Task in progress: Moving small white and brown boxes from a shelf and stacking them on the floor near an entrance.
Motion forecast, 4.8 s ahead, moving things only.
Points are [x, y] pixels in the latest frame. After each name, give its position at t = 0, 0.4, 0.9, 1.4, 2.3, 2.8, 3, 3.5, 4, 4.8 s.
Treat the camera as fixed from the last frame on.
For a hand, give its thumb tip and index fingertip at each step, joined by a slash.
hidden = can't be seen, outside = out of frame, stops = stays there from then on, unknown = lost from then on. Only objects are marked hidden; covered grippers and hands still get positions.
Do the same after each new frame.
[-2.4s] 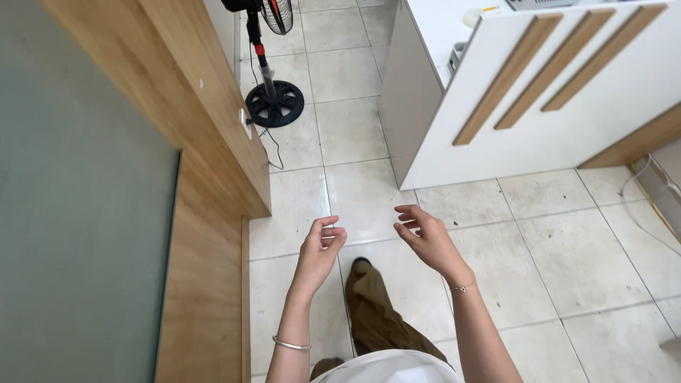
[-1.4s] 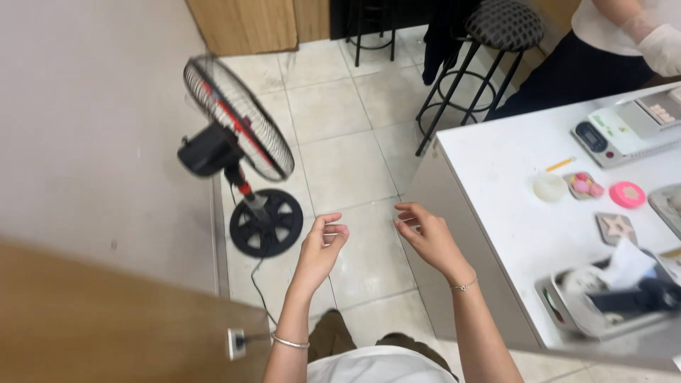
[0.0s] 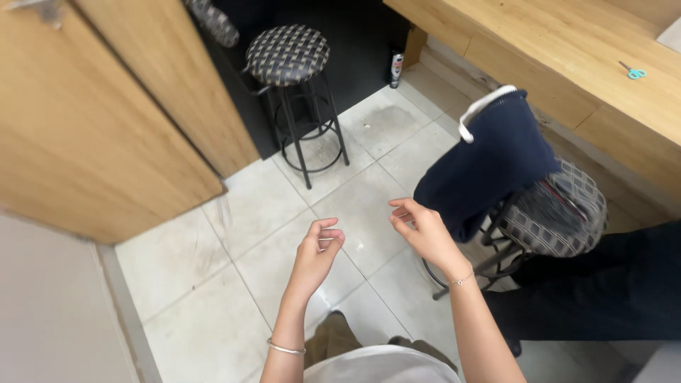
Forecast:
small white taped cardboard box: [671, 34] [671, 34] [671, 34] [671, 34] [671, 34] [671, 34] [680, 35] [680, 34] outside outside
left hand: [340, 236]/[334, 223] [353, 141]/[350, 134] [403, 48]/[403, 45] [478, 12]/[481, 12] [588, 9]/[591, 10] [627, 10]/[625, 10] [627, 5]/[623, 6] [632, 10]/[627, 11] outside outside
right hand: [392, 219]/[390, 205] [393, 126]/[395, 119] [430, 31]/[433, 27] [511, 16]/[517, 17] [637, 24]/[651, 24] outside outside [679, 37]/outside outside outside

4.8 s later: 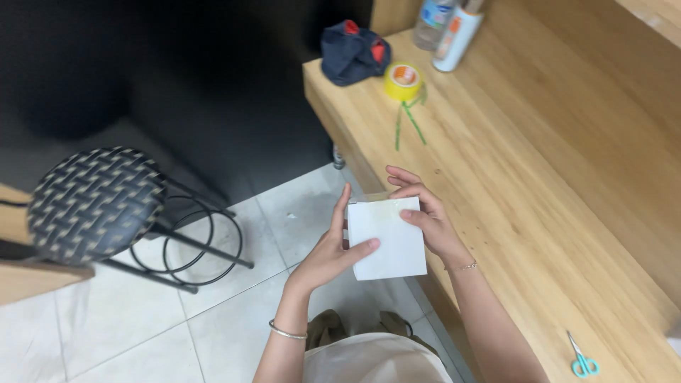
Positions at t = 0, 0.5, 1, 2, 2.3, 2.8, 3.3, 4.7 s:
small white taped cardboard box: [386, 236] [175, 254] [5, 338] outside outside hidden hidden hidden
left hand: [376, 243]/[345, 185] [206, 289]/[128, 265] [56, 338]/outside outside outside unknown
right hand: [400, 213]/[392, 201] [200, 224]/[180, 203] [3, 295]/[7, 305] outside outside unknown

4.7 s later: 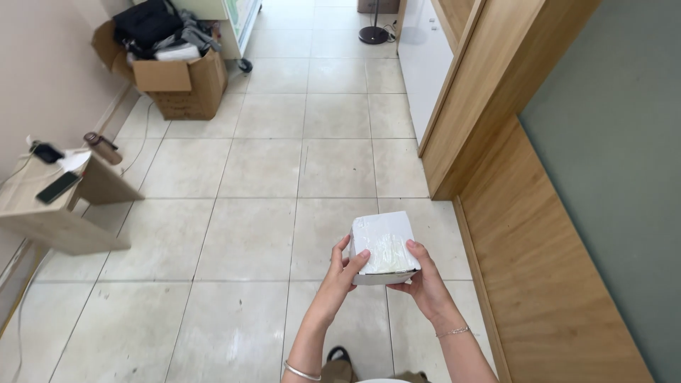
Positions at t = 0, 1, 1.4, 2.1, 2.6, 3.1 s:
small white taped cardboard box: [383, 248] [372, 60] [355, 5] outside outside outside
left hand: [363, 251]/[347, 235] [359, 49]/[351, 64] outside/[339, 9] outside outside outside
right hand: [414, 243]/[395, 244] [389, 49]/[382, 65] outside/[365, 12] outside outside outside

